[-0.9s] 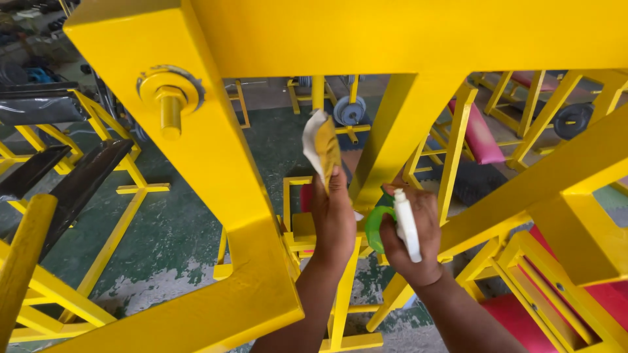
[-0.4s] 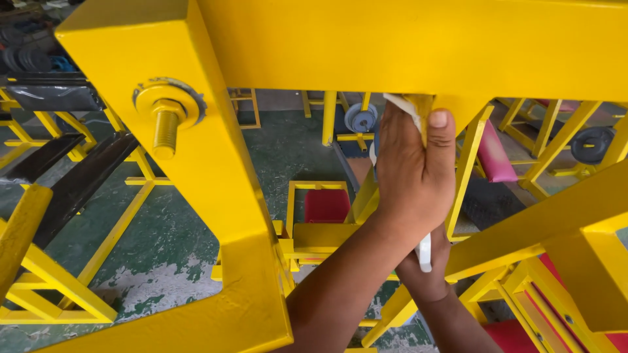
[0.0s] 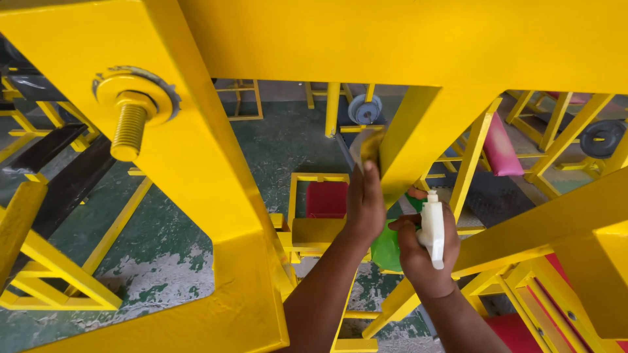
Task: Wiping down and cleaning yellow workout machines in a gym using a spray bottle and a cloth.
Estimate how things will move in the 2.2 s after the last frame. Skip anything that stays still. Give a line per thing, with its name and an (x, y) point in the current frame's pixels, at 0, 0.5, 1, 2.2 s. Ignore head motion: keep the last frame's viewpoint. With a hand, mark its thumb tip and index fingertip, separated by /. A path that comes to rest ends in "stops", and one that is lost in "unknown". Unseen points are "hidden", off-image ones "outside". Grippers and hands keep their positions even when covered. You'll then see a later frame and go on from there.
yellow, white and blue cleaning cloth: (367, 147) (356, 174) (358, 161) (329, 216)
left hand: (366, 162)/(382, 140) (348, 182)/(366, 175) (357, 181)/(360, 163) (362, 239)/(352, 218)

